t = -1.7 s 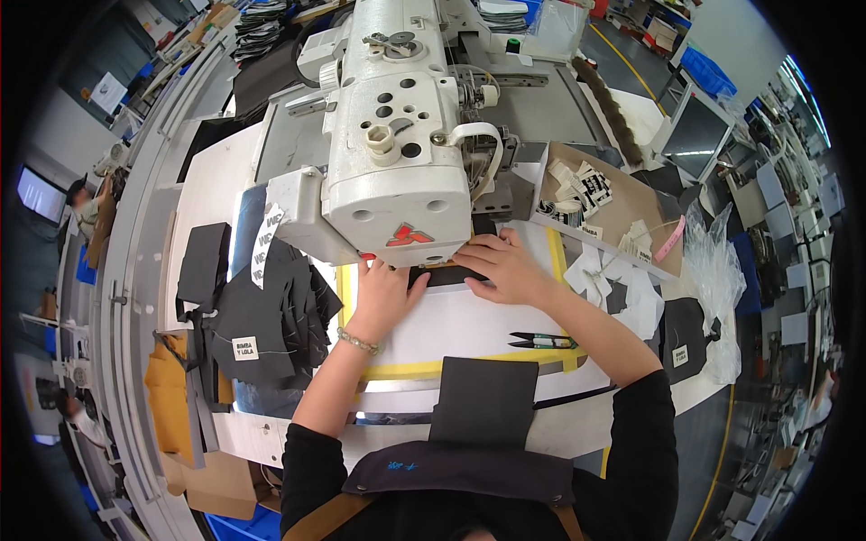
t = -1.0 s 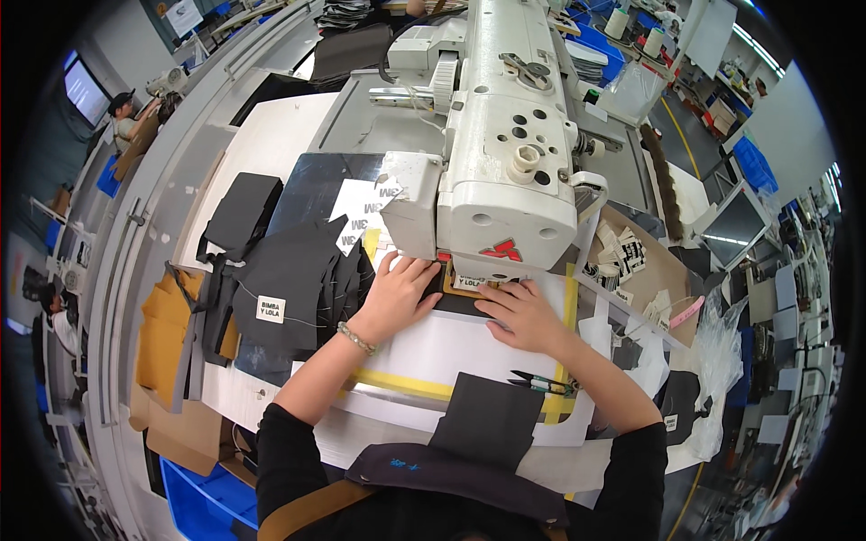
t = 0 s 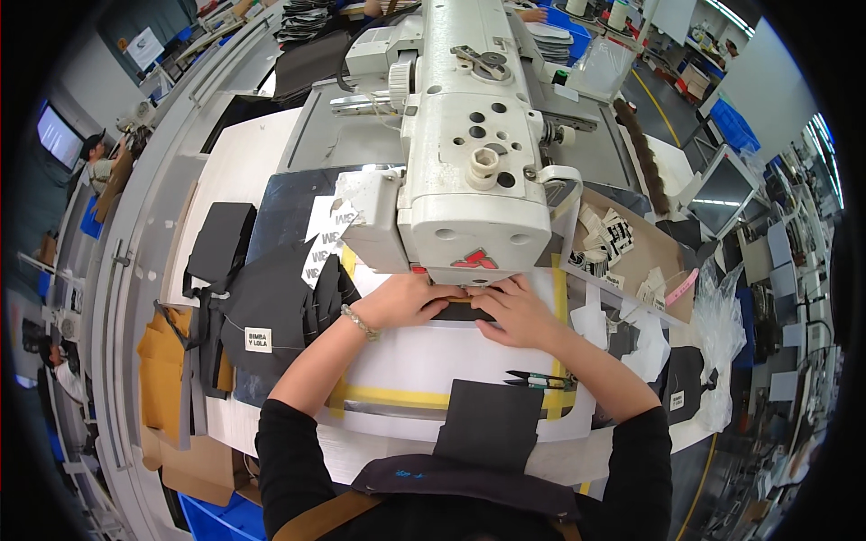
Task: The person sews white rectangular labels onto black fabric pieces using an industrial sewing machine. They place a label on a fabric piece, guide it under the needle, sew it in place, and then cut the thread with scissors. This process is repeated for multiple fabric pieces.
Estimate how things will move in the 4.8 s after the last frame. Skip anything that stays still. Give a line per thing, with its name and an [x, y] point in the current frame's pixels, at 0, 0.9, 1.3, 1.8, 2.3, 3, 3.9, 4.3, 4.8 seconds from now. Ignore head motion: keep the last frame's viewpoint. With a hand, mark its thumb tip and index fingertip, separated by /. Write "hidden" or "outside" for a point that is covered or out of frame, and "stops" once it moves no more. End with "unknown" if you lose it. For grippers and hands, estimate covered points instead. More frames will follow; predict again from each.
black fabric piece with white label: [463, 300] [458, 300] [453, 301] [455, 301] [451, 300] [448, 284] [450, 282] [472, 284] [474, 279]
left hand: [444, 308]/[459, 297] [443, 304]/[456, 295] [440, 303]/[442, 292] [444, 303]/[456, 293] [439, 303]/[449, 293] [431, 291]/[437, 279] [406, 305]/[402, 276] [425, 319]/[433, 305] [442, 310]/[436, 310]
right hand: [479, 325]/[476, 305] [477, 324]/[475, 308] [475, 326]/[476, 310] [473, 325]/[474, 308] [472, 325]/[475, 309] [475, 308]/[479, 301] [481, 312]/[489, 304] [503, 325]/[506, 311] [510, 312]/[508, 300]

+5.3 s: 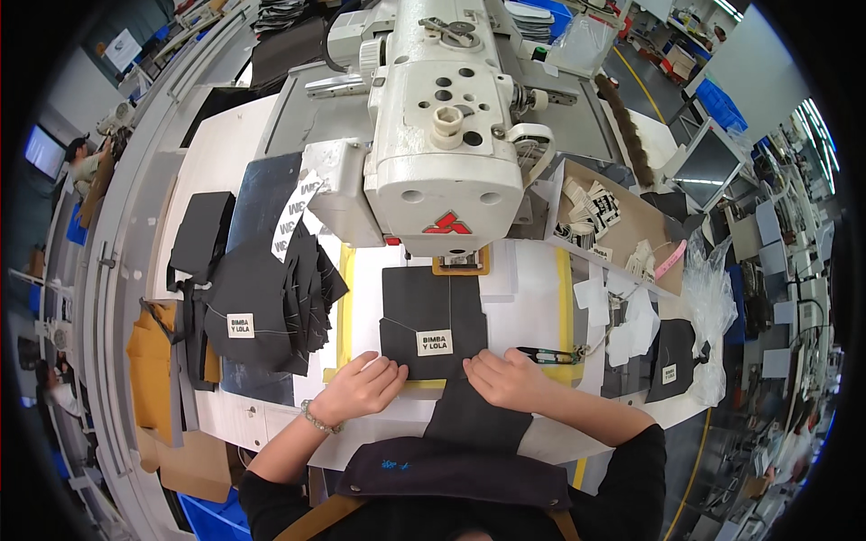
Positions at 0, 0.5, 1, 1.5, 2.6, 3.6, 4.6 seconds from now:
black fabric piece with white label: [433, 322] [434, 316] [435, 319] [430, 319] [407, 356] [371, 352] [370, 353]
green and black thread snips: [548, 356] [545, 350] [542, 345] [551, 337] [455, 302] [499, 331] [511, 332]
left hand: [394, 379]/[399, 369] [434, 342]/[450, 332] [409, 384]/[417, 350] [404, 379]/[416, 370] [416, 422]/[434, 414] [358, 406]/[360, 395] [383, 377]/[393, 361]
right hand: [478, 373]/[472, 363] [483, 345]/[467, 332] [549, 352]/[556, 327] [558, 353]/[559, 335] [464, 308]/[450, 295] [504, 345]/[495, 321] [423, 363]/[406, 356]

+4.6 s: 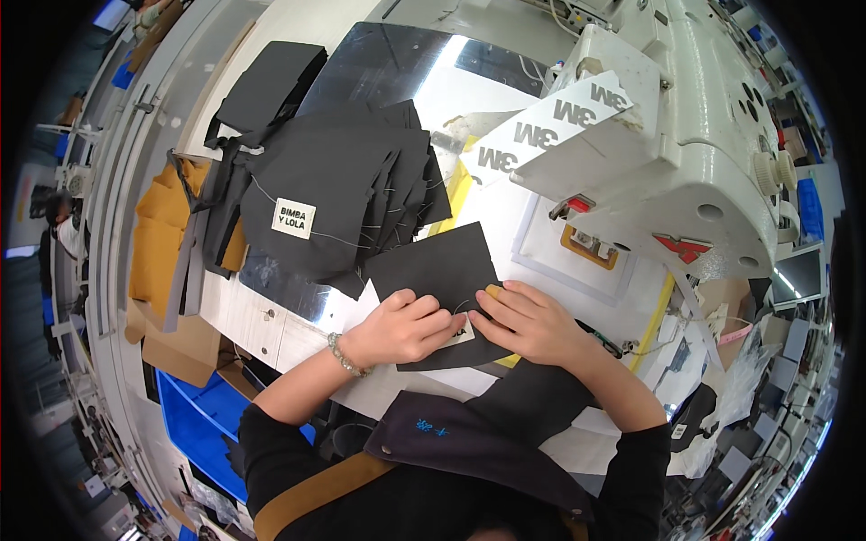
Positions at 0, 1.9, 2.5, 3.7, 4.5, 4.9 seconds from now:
left hand: [442, 325]/[463, 314] [446, 328]/[463, 316] [445, 330]/[463, 315] [445, 328]/[458, 315] [440, 346]/[436, 331] [424, 368]/[422, 353]

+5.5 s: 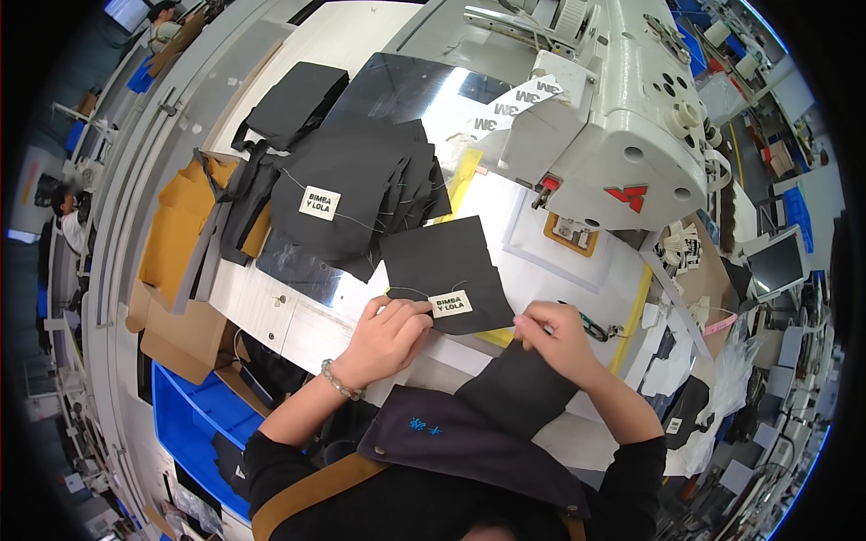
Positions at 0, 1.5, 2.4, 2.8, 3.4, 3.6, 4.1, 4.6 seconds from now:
black fabric piece with white label: [445, 276] [526, 330] [682, 420] stops
small white backing sheet: hidden hidden hidden hidden hidden hidden [661, 300] [582, 310]
left hand: [419, 330]/[426, 324] [464, 338]/[442, 258] [510, 330]/[539, 311] [531, 322]/[552, 309] [553, 328]/[574, 319] [556, 326]/[574, 319] [547, 317]/[570, 310] [565, 299]/[578, 276]
right hand: [512, 325]/[515, 339] [566, 350]/[531, 339] [692, 434]/[703, 423] [695, 442]/[713, 439] [627, 302]/[630, 291] [623, 279]/[622, 275] [624, 276]/[624, 275] [580, 324]/[580, 314]

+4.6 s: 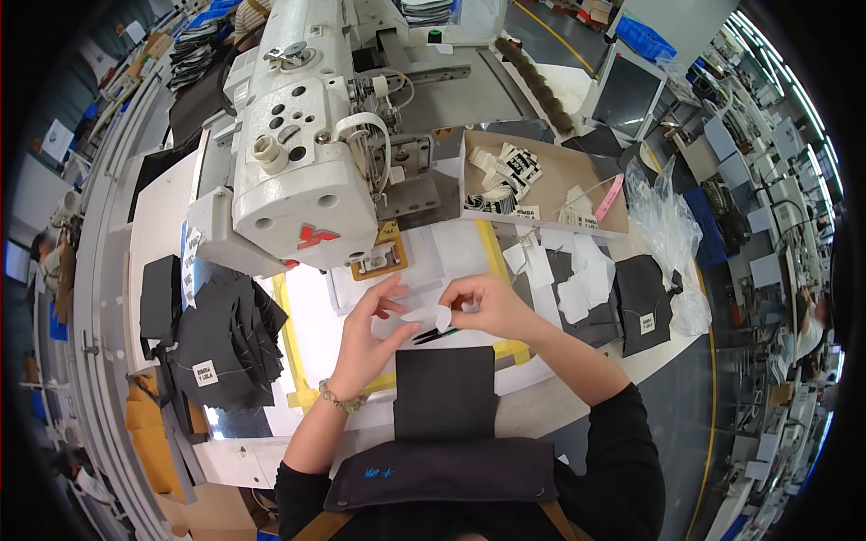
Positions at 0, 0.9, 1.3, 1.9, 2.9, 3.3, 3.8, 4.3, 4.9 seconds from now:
green and black thread snips: [436, 334] [436, 334] [436, 334] [436, 334] [447, 328] [532, 310] [534, 319] stops
small white backing sheet: [428, 316] [395, 292] [385, 278] [383, 266] [381, 262] stops
plain black fabric piece: [445, 394] [445, 394] [445, 394] [445, 394] [445, 394] [450, 394] [447, 392] [448, 335] [454, 301]
left hand: [412, 317]/[407, 291] [386, 328]/[392, 301] [387, 325]/[384, 279] [411, 311]/[389, 267] [404, 296]/[398, 263] [461, 371]/[459, 366] [446, 376]/[450, 371] [460, 400]/[465, 372] [410, 364]/[421, 352]
right hand: [445, 324]/[440, 315] [418, 300]/[405, 292] [415, 323]/[401, 288] [408, 317]/[398, 283] [476, 340]/[471, 329] [544, 326]/[541, 314] [527, 371]/[530, 353] [481, 350]/[474, 298] [488, 324]/[488, 264]

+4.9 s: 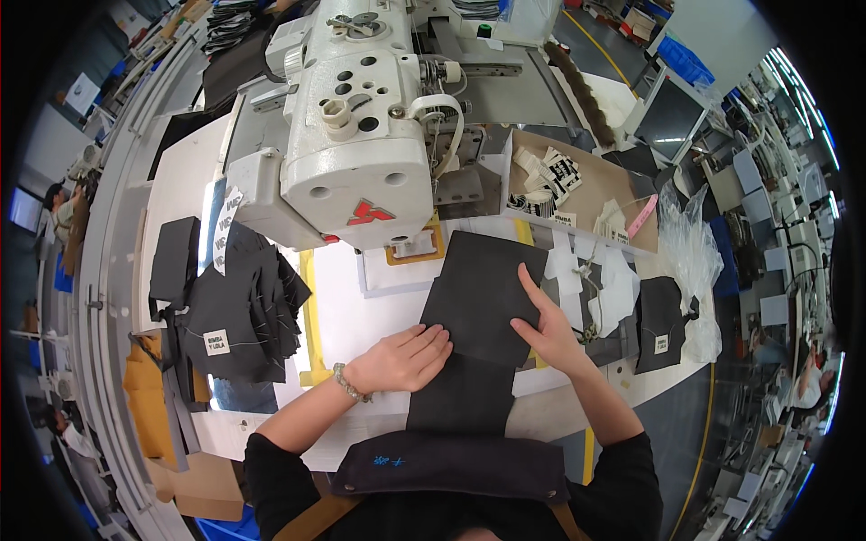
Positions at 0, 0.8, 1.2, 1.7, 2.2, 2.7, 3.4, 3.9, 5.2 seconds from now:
plain black fabric piece: [483, 298] [418, 251] stops
white rectangular label: hidden hidden hidden hidden hidden hidden hidden [552, 191] [441, 319]
left hand: [431, 355]/[443, 344] [388, 290]/[396, 276] [383, 299]/[374, 279] [381, 301]/[373, 291] [380, 300]/[373, 295] [379, 301]/[371, 299] [377, 300]/[370, 298] [373, 299]/[371, 293] [430, 335]/[428, 316]
right hand: [512, 324]/[521, 265] [465, 291]/[454, 270] [464, 290]/[457, 269] [464, 292]/[456, 268] [483, 288]/[476, 277] [478, 292]/[468, 275] [476, 294]/[466, 273] [560, 192]/[554, 184] [442, 328]/[437, 305]

